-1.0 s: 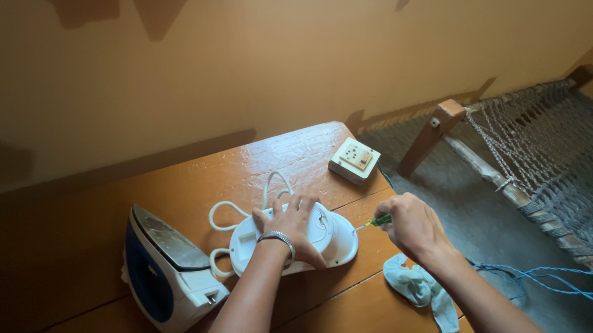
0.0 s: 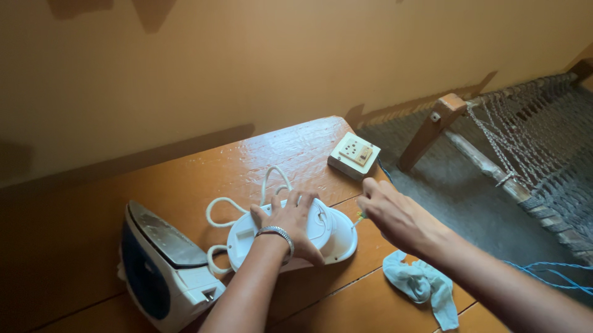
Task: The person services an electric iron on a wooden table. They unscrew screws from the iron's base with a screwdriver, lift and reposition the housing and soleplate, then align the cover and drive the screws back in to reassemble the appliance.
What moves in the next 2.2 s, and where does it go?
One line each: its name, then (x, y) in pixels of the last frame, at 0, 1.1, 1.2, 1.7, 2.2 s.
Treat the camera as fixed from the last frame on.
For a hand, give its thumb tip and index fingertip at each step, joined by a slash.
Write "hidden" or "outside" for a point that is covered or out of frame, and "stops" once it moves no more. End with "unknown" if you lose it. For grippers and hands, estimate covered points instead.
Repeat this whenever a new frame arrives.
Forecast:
right hand: (379, 212)/(372, 210) (367, 228)/(356, 218) (358, 226)/(359, 216) (379, 213)/(381, 205) (377, 214)/(368, 202)

